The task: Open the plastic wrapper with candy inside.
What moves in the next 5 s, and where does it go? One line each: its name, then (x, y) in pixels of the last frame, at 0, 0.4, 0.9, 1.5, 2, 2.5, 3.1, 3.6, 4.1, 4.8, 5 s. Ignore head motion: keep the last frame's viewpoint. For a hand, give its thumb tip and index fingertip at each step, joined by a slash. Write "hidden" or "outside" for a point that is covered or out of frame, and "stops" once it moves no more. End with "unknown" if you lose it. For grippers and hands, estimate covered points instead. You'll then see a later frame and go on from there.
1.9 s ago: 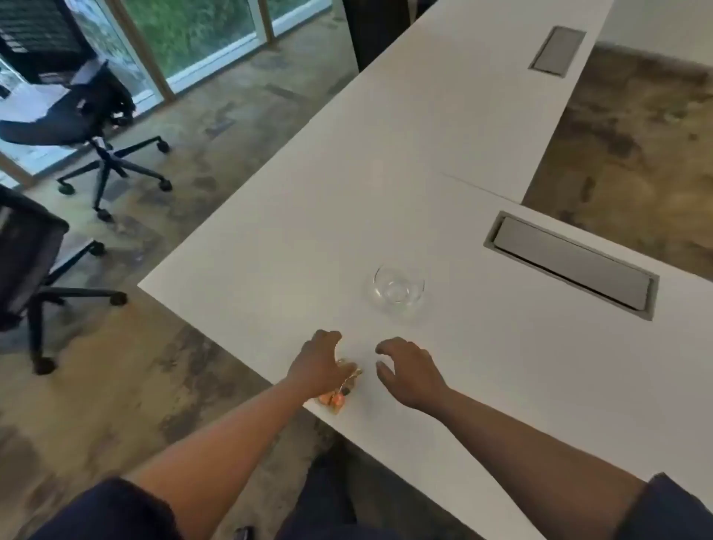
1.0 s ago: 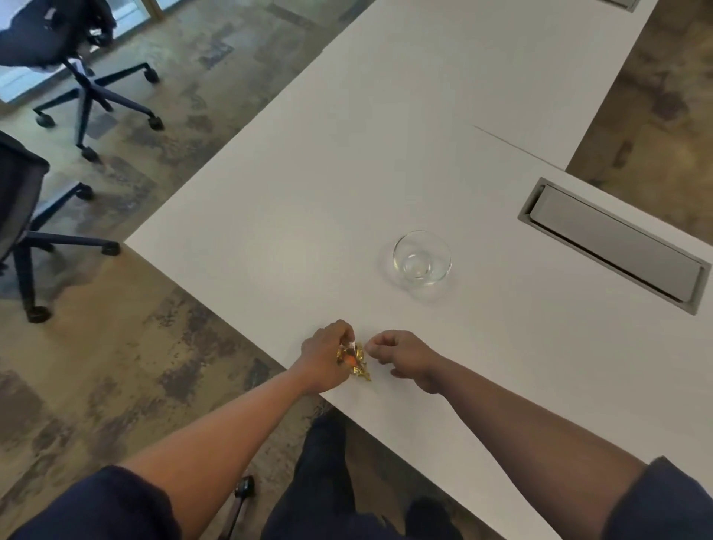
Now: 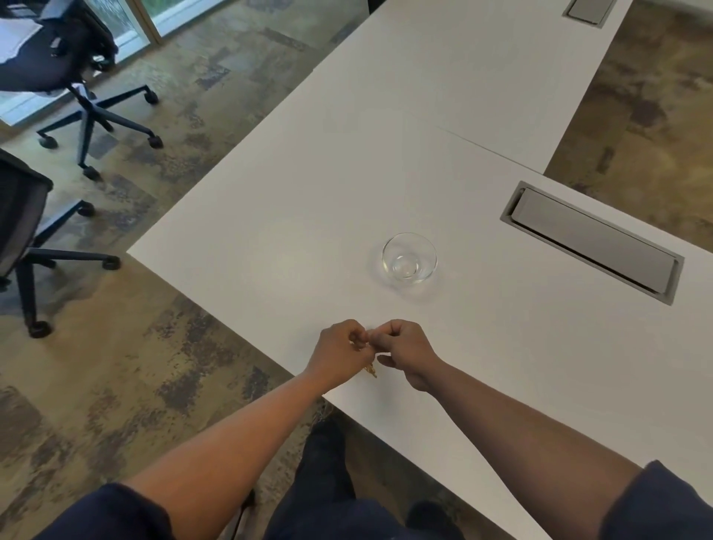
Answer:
clear plastic bag: (369, 354) (369, 348) (360, 335) (362, 338) (362, 338) (364, 338) (364, 341) (369, 346) (368, 347) (370, 335) (371, 328)
orange and gold wrapped candies: (371, 369) hidden hidden hidden hidden (362, 355) (364, 350) hidden hidden (368, 337) (370, 328)
left hand: (372, 350)/(365, 344) (370, 352)/(367, 345) (359, 330)/(360, 333) (365, 346)/(362, 337) (363, 330)/(361, 331) (367, 330)/(364, 333) (361, 316)/(362, 329) (358, 316)/(361, 328) (360, 320)/(354, 330) (353, 330)/(351, 324) (353, 328)/(354, 326)
right hand: (370, 337)/(373, 341) (367, 324)/(374, 336) (362, 344)/(358, 338) (362, 332)/(365, 345) (363, 334)/(365, 346) (366, 321)/(367, 335) (371, 320)/(368, 333) (374, 322)/(372, 337) (379, 322)/(380, 339) (388, 322)/(401, 331) (387, 319)/(399, 329)

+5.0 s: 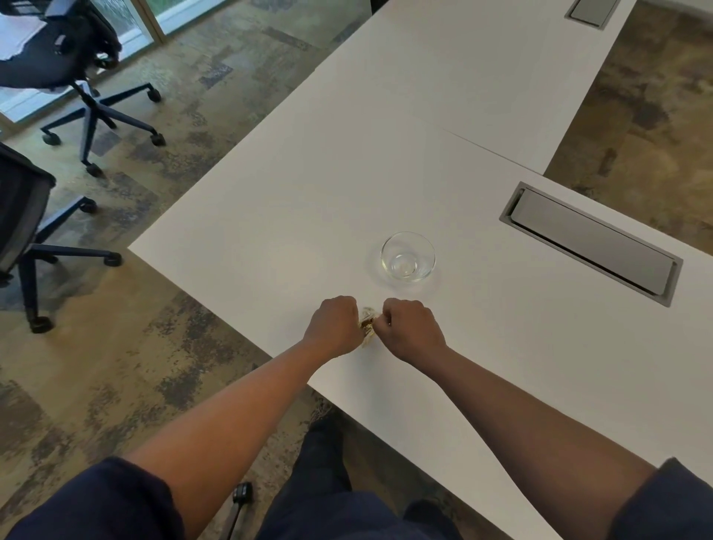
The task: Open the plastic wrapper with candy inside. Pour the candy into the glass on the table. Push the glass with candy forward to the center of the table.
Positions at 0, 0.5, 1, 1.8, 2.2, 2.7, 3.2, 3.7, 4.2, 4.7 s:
clear plastic bag: (369, 326) (373, 328) (397, 324) (445, 282) (442, 262) (418, 249) (431, 235) (377, 296) (345, 324) (316, 316)
orange and gold wrapped candies: (368, 326) (372, 329) (400, 324) (459, 286) (452, 261) (407, 259) stops
left hand: (351, 326)/(352, 324) (349, 326)/(359, 321) (389, 301)/(396, 307) (405, 262)/(415, 260) (388, 264)/(388, 251) (389, 264)/(388, 248) (392, 269)/(392, 247) (360, 270)/(360, 272) (324, 297)/(317, 296) (364, 250)/(369, 239)
right hand: (384, 318)/(396, 327) (387, 335)/(391, 315) (431, 293)/(404, 314) (476, 271)/(457, 270) (469, 247)/(457, 244) (429, 222)/(421, 235) (462, 217)/(451, 225) (406, 269)/(390, 286) (358, 326)/(366, 314) (449, 264)/(446, 256)

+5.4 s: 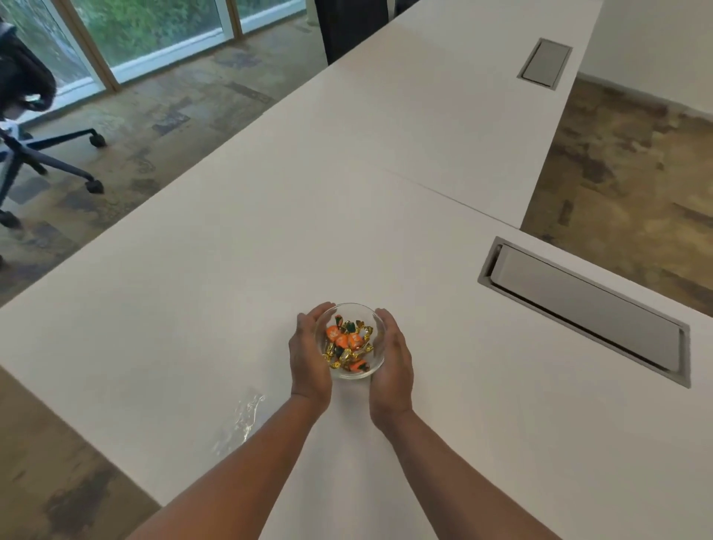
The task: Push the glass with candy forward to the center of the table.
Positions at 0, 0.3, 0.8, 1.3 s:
orange and gold wrapped candies: (348, 344) (390, 337) (596, 420) (586, 467)
small clear glass bowl: (351, 341) (390, 331) (590, 411) (583, 459)
left hand: (303, 315)/(335, 305) (344, 302)/(376, 295) (556, 357)/(586, 356) (591, 422)/(589, 413)
right hand: (388, 329)/(378, 311) (437, 325)/(423, 307) (667, 430)/(645, 394) (633, 476)/(619, 447)

